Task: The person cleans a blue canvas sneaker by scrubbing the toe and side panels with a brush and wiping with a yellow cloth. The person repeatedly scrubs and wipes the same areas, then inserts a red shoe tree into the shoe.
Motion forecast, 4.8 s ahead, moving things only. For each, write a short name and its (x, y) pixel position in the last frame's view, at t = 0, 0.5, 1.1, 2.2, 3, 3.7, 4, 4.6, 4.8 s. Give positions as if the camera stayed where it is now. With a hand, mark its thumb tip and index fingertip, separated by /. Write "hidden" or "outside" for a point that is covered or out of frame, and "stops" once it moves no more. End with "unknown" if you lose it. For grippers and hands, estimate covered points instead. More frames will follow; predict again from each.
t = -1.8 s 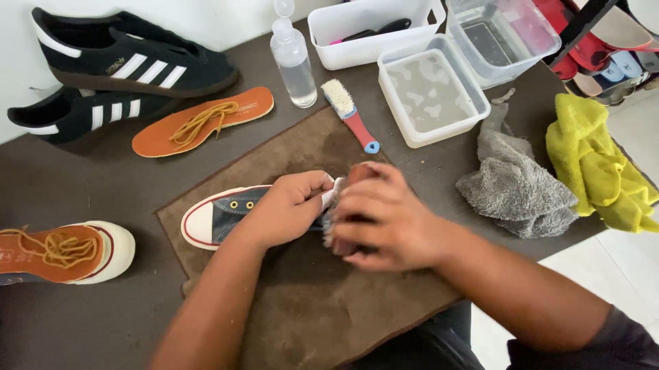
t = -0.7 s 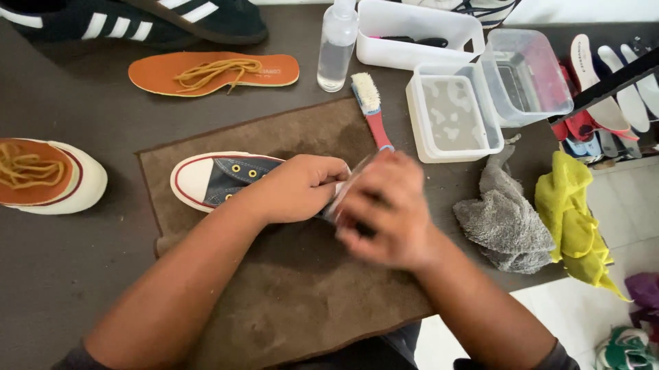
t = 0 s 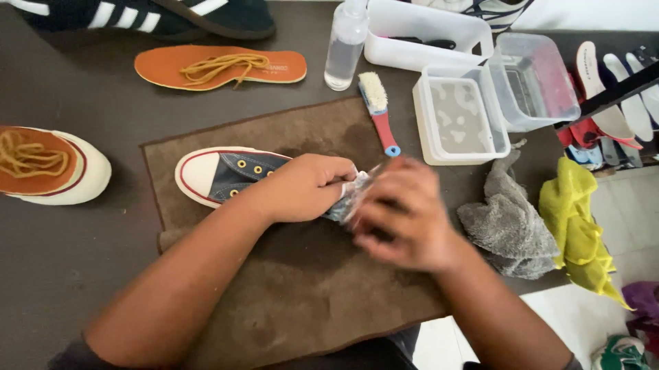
wooden scrub brush: (371, 197) (358, 200) (359, 200) (372, 195) (386, 192) (360, 194) (360, 197) (362, 206) (382, 196)
right hand: (351, 236)/(354, 211) (333, 243)/(336, 216) (342, 241)/(343, 219) (359, 234)/(366, 209) (369, 215)/(379, 186) (340, 237)/(349, 212) (341, 238)/(349, 212) (340, 246)/(346, 224) (369, 243)/(378, 207)

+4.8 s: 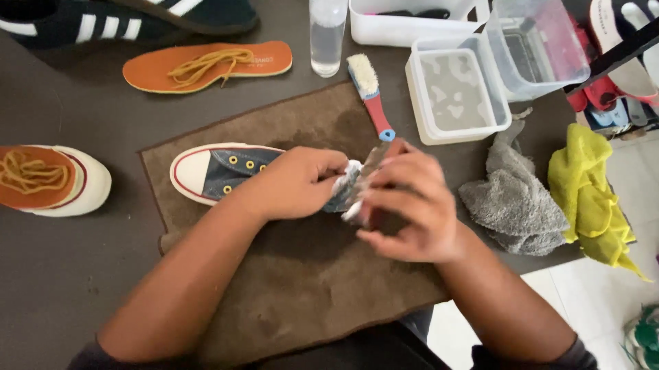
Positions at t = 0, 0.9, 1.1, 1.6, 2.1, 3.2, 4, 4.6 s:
blue canvas sneaker without laces: (262, 175) (284, 189) (284, 191) (278, 185) (281, 188) (286, 190) (302, 194) (286, 196)
wooden scrub brush: (375, 188) (359, 227) (352, 224) (344, 224) (359, 212) (376, 207) stops
yellow cloth: (590, 195) (590, 195) (590, 195) (590, 195) (590, 195) (590, 195) (576, 195) (604, 243)
left hand: (338, 183)/(350, 187) (314, 270)/(307, 268) (318, 272)/(308, 272) (313, 268)/(303, 269) (315, 262)/(304, 264) (320, 260)/(313, 255) (324, 261)/(322, 257) (323, 248)/(309, 259)
right hand: (360, 237)/(366, 201) (364, 297)/(355, 241) (347, 266)/(344, 224) (332, 265)/(325, 228) (368, 256)/(353, 208) (384, 245)/(384, 220) (565, 203)/(582, 166) (595, 281)/(639, 256)

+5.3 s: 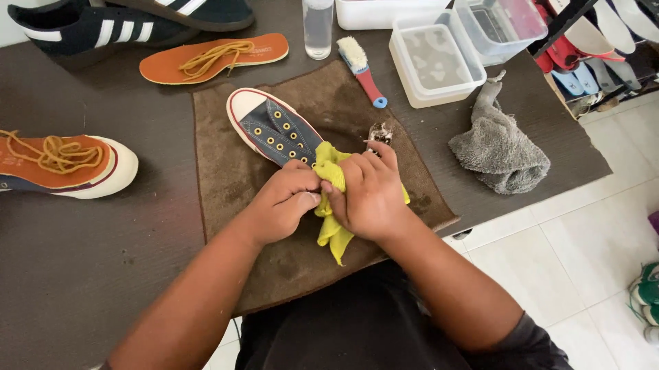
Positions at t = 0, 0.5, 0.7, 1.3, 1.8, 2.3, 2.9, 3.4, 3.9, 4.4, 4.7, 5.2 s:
blue canvas sneaker without laces: (295, 144) (290, 149) (286, 147) (286, 145) (302, 139) (291, 146) (296, 135) (286, 138) (289, 137) (286, 136) (281, 134) (286, 137)
wooden scrub brush: (380, 139) (380, 139) (380, 139) (380, 139) (380, 139) (380, 139) (380, 139) (408, 156) (381, 172) (371, 192) (369, 181) (365, 147)
yellow cloth: (342, 200) (407, 177) (336, 205) (545, 139) outside (553, 125) (559, 121) stops
left hand: (319, 190)/(308, 210) (307, 189)/(342, 179) (309, 194)/(318, 202) (320, 193)/(340, 190) (333, 199)/(336, 191) (320, 201)/(318, 197) (349, 181)/(329, 201) (349, 180)/(348, 185) (347, 183)/(348, 183) (337, 194)/(335, 193) stops
right hand: (323, 188)/(340, 173) (387, 184)/(394, 138) (319, 195)/(330, 167) (502, 161)/(493, 160) outside (548, 116)/(550, 85) (385, 148)/(364, 138) (418, 174)/(413, 133) (375, 221)/(378, 154) (384, 248)/(350, 173) (388, 234)/(345, 164) (361, 189)/(350, 127)

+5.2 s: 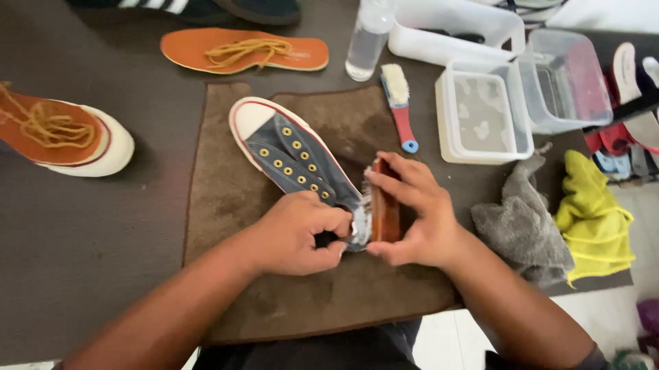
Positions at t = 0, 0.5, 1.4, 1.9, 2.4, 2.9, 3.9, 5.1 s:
blue canvas sneaker without laces: (299, 168) (301, 163) (305, 160) (301, 163) (300, 166) (301, 167) (304, 168) (313, 175)
wooden scrub brush: (383, 203) (382, 221) (379, 227) (372, 235) (381, 207) (386, 219) (387, 208) (396, 240)
left hand: (338, 244)/(335, 243) (336, 243)/(333, 241) (336, 243)/(329, 240) (338, 243)/(333, 245) (342, 242)/(334, 242) (345, 240)/(338, 241) (347, 237)/(340, 238) (367, 211)/(370, 223)
right hand: (366, 250)/(373, 178) (380, 271)/(372, 191) (374, 284)/(378, 198) (359, 298)/(358, 214) (366, 260)/(374, 183) (372, 269)/(377, 197) (366, 258)/(381, 188) (359, 268)/(413, 213)

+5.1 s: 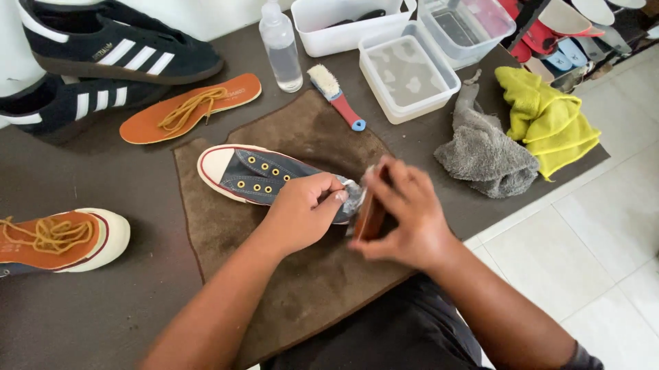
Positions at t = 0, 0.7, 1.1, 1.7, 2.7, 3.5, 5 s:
blue canvas sneaker without laces: (278, 183) (269, 184) (261, 183) (258, 184) (266, 183) stops
wooden scrub brush: (371, 206) (362, 203) (346, 226) (354, 215) (368, 191) (338, 220) (355, 206)
left hand: (335, 192)/(343, 202) (333, 193)/(341, 201) (327, 192)/(336, 199) (329, 190)/(333, 198) (327, 183)/(339, 187) stops
right hand: (350, 243)/(367, 176) (332, 242)/(353, 169) (324, 273)/(327, 206) (315, 256)/(336, 194) (330, 228)/(357, 173) (305, 265)/(327, 201) (322, 253)/(342, 190)

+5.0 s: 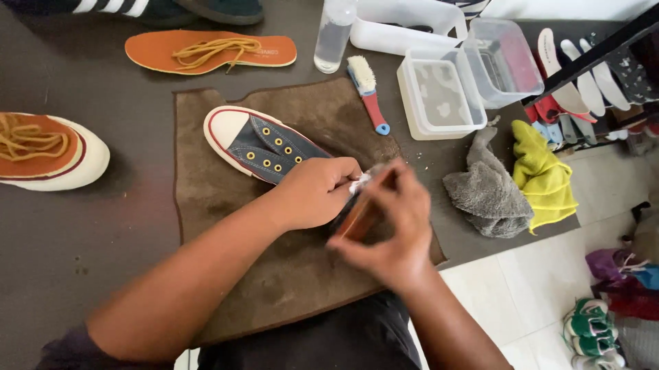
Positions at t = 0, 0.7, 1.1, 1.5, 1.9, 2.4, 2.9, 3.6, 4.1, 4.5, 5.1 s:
blue canvas sneaker without laces: (285, 156) (284, 154) (291, 160) (296, 158) (300, 158) (298, 161) (298, 159) (288, 153) stops
wooden scrub brush: (366, 207) (349, 238) (419, 197) (386, 179) (386, 164) stops
yellow cloth: (544, 177) (544, 177) (544, 177) (544, 177) (544, 177) (530, 174) (594, 179) (357, 183) (351, 193) (406, 177) (424, 159)
left hand: (349, 183)/(357, 186) (350, 181)/(354, 186) (349, 184)/(358, 184) (351, 181)/(358, 185) (350, 186)/(352, 193) (342, 183)/(339, 193) (358, 182)/(351, 190) (344, 171)/(350, 181) (351, 166)/(352, 181) (349, 163)/(354, 175) (350, 171)/(354, 180)
right hand: (326, 244)/(369, 188) (317, 287)/(351, 221) (400, 241)/(421, 164) (383, 222)/(380, 147) (578, 149)/(604, 123) (521, 175)/(530, 150) (592, 202)/(622, 185) (374, 142)/(366, 159) (361, 165)/(357, 154) (452, 167)/(423, 132) (461, 140)/(436, 146)

